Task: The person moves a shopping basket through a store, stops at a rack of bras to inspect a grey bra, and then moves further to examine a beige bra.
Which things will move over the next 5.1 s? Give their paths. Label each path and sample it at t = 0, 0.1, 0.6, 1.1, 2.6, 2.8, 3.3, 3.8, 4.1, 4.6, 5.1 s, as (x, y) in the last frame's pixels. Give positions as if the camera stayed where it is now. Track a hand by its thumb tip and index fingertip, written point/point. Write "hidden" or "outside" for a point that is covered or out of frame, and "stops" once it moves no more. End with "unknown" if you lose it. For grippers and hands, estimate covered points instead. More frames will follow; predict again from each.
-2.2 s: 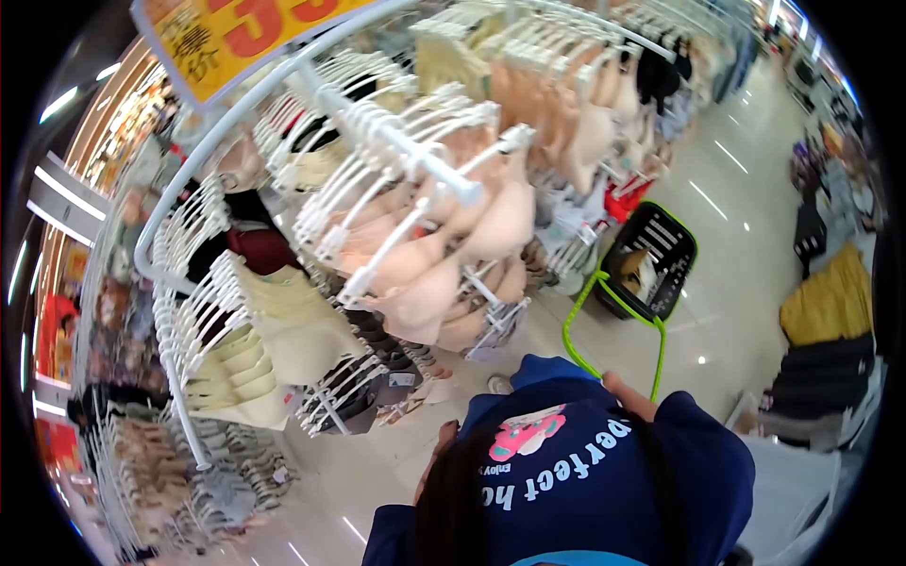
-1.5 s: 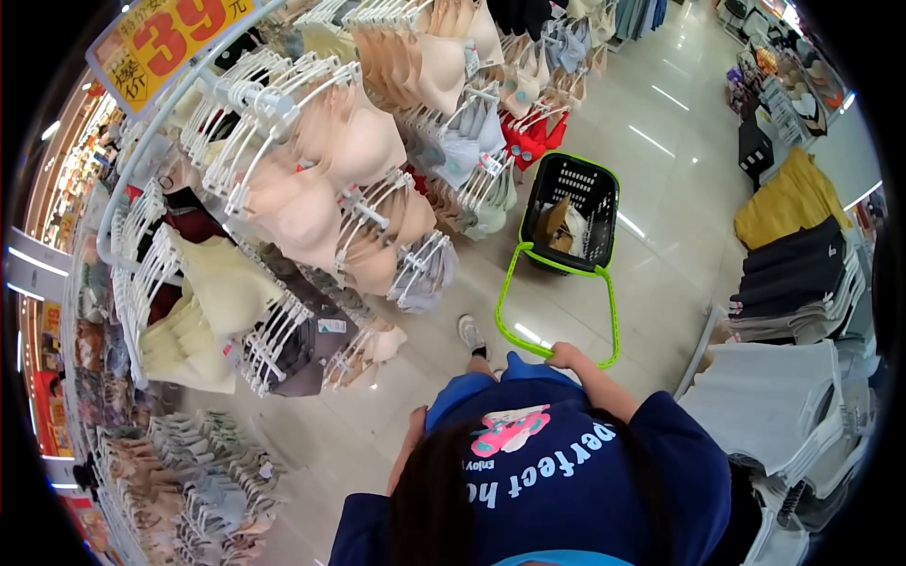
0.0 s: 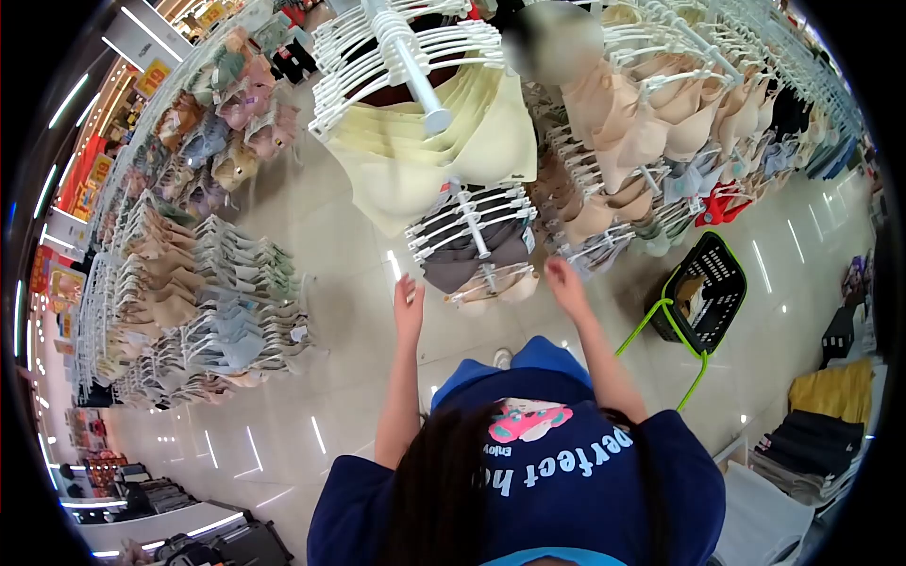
grey bra on a white hanger: (476, 265) (476, 265) (480, 266) (494, 281) (525, 404) (516, 430) (604, 445) (529, 370) (517, 361) (507, 349) (527, 350)
left hand: (423, 288)/(410, 277) (424, 272)/(409, 266) (442, 268)/(448, 274) (457, 276)/(462, 281) (517, 459)/(525, 433) (504, 464)/(510, 445) (518, 516)/(538, 504) (469, 409)/(476, 380) (460, 384)/(481, 355) (440, 353)/(456, 334) (442, 311)/(456, 294)
right hand: (548, 276)/(551, 267) (532, 246)/(537, 236) (504, 222)/(504, 206) (528, 236)/(531, 230) (662, 441)/(664, 439) (648, 466)/(651, 461) (612, 387)/(593, 378) (559, 239)/(524, 257) (540, 228)/(508, 243) (496, 215)/(471, 236) (511, 221)/(488, 238)

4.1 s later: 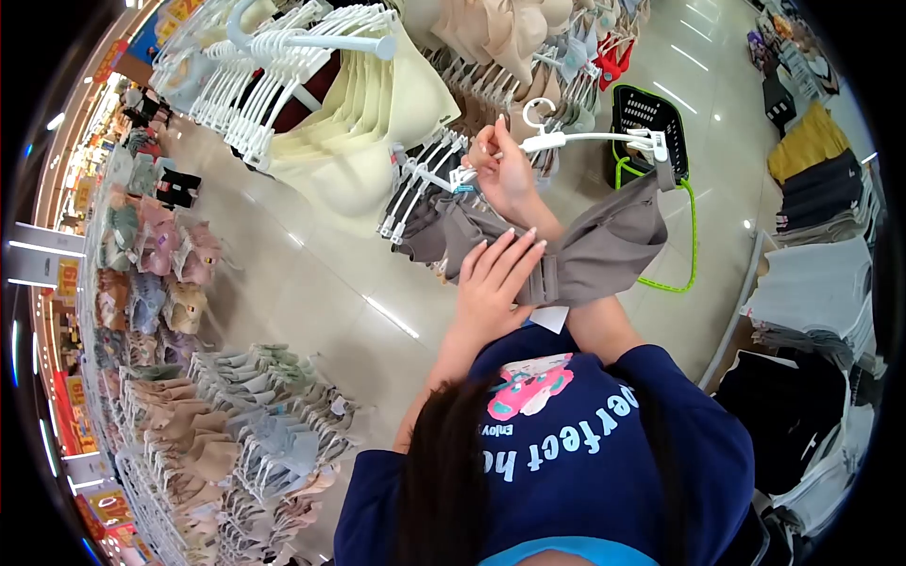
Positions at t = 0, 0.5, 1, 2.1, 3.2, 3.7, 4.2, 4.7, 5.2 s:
grey bra on a white hanger: (559, 255) (540, 252) (563, 235) (570, 171) (608, 151) (616, 127) (556, 143) (545, 122) (535, 142)
left hand: (535, 296)/(538, 249) (498, 281)/(501, 250) (479, 231)/(481, 204) (528, 170)/(517, 163) (573, 156)/(533, 118) (575, 137)/(531, 104) (545, 92)/(565, 78) (512, 93)/(524, 75) (508, 120)/(517, 97)
right hand: (504, 121)/(488, 148) (460, 138)/(451, 168) (472, 141)/(463, 166) (499, 57)/(496, 81) (551, 35)/(546, 61) (546, 26)/(542, 48) (530, 52)/(532, 48) (535, 31)/(523, 28) (514, 61)/(508, 61)

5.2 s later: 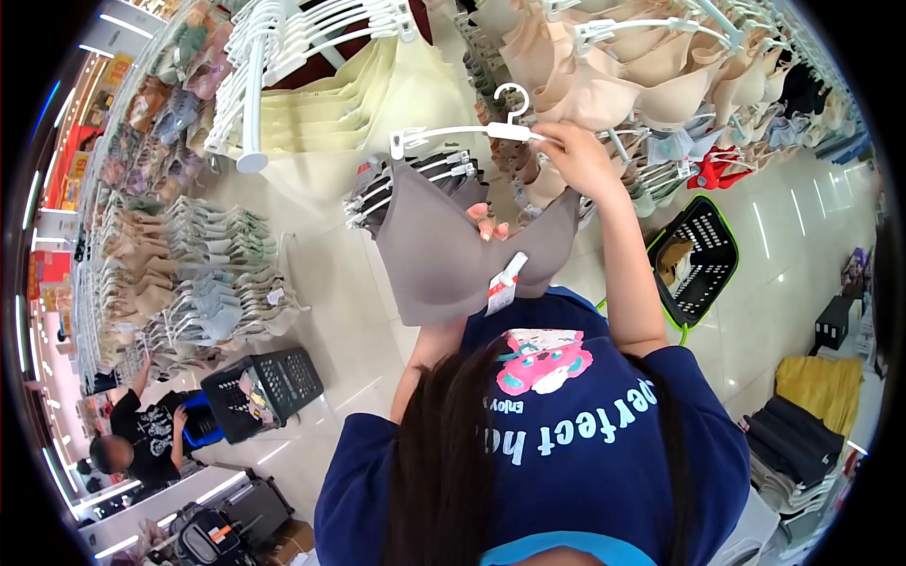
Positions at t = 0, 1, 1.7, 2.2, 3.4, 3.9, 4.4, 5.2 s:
grey bra on a white hanger: (474, 255) (539, 258) (561, 244) (521, 274) (540, 319) (532, 322) (528, 287) (437, 287)
left hand: (440, 230)/(474, 206) (529, 243)/(525, 228) (534, 306)/(531, 261) (457, 234)/(464, 252) (469, 321)/(473, 302) (459, 350)/(436, 308) (404, 339)/(399, 307) (383, 294)/(407, 279)
right hand: (540, 141)/(537, 135) (542, 151)/(536, 161) (498, 154)/(490, 164) (460, 217)/(461, 219) (508, 238)/(495, 253) (517, 244)/(504, 255) (498, 215)/(487, 227) (456, 231)/(464, 237)

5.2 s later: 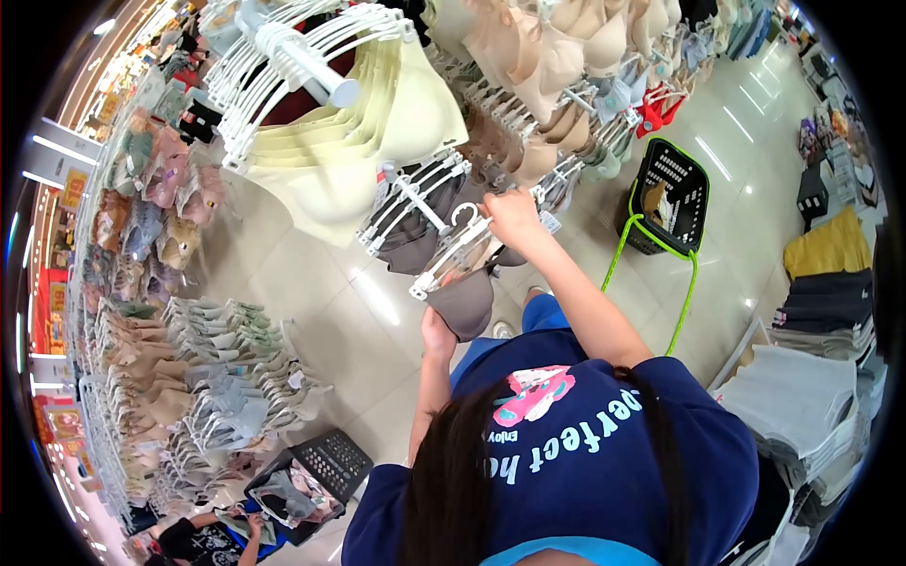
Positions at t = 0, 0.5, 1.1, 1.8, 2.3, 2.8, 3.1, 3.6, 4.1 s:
black shopping basket with green handle: (667, 198) (667, 198) (667, 198) (667, 198) (667, 198) (672, 201) (689, 193) (689, 185) (691, 169)
grey bra on a white hanger: (474, 286) (451, 254) (437, 254) (440, 224) stops
left hand: (433, 298)/(450, 277) (417, 272)/(422, 264) (397, 266)/(408, 261) (444, 287)/(412, 293) (517, 330)/(500, 320) (556, 349)/(539, 341) (621, 302)/(611, 287) (700, 258)/(703, 250) (697, 230)/(695, 228)
right hand: (486, 209)/(494, 213) (467, 205)/(464, 205) (440, 197)/(441, 192) (606, 283)/(610, 262) (647, 366)/(649, 352) (640, 366)/(639, 365) (683, 343)/(684, 344) (715, 263)/(713, 265) (735, 262)/(738, 271)

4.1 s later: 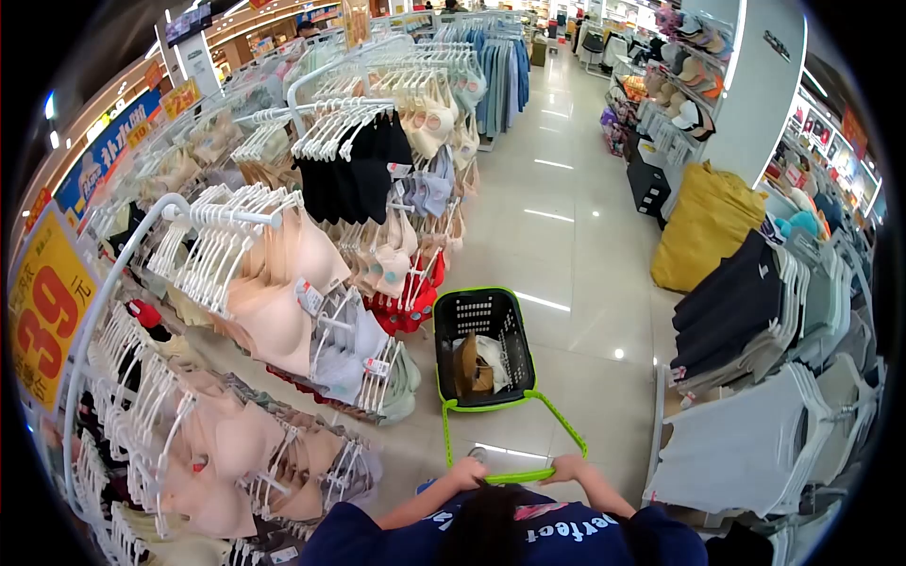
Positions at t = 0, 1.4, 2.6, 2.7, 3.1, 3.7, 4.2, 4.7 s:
black shopping basket with green handle: (483, 350) (513, 209) (512, 135) (513, 132) (500, 124) (474, 118) (455, 112) (435, 110)
left hand: (480, 481)/(479, 477) (495, 303)/(496, 301) (512, 190)/(506, 192) (524, 181)/(516, 184) (543, 156)/(536, 165) (529, 130)/(524, 141) (504, 123)/(500, 133) (484, 113)/(481, 122)
right hand: (540, 488)/(558, 476) (552, 298)/(555, 301) (542, 176)/(542, 178) (549, 174)/(554, 177) (560, 153)/(561, 154) (538, 130)/(538, 131) (514, 119)/(514, 121) (488, 110)/(488, 112)

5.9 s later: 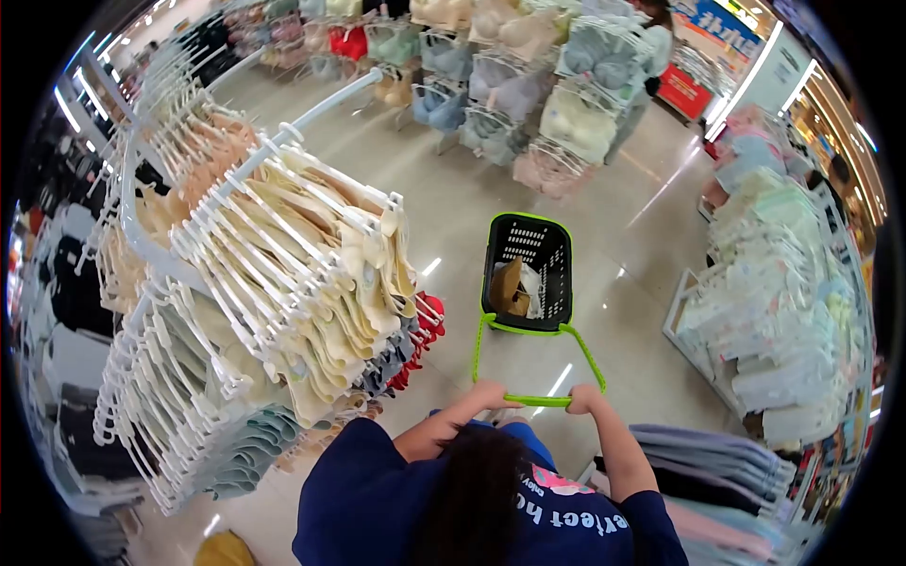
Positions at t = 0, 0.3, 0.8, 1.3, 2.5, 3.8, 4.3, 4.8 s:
black shopping basket with green handle: (528, 273) (516, 244) (481, 213) (436, 192) (365, 158) (337, 141) stops
left hand: (521, 408)/(496, 401) (538, 364)/(514, 363) (556, 301)/(534, 311) (519, 258)/(501, 268) (416, 183)/(409, 188) (401, 265)/(404, 268) (299, 205)/(295, 221) (290, 204)/(287, 219)
right hand: (572, 408)/(574, 404) (584, 359)/(585, 356) (589, 284)/(589, 281) (551, 238)/(549, 238) (445, 175)/(443, 176) (386, 186)/(388, 187) (312, 180)/(311, 184) (302, 176)/(302, 180)

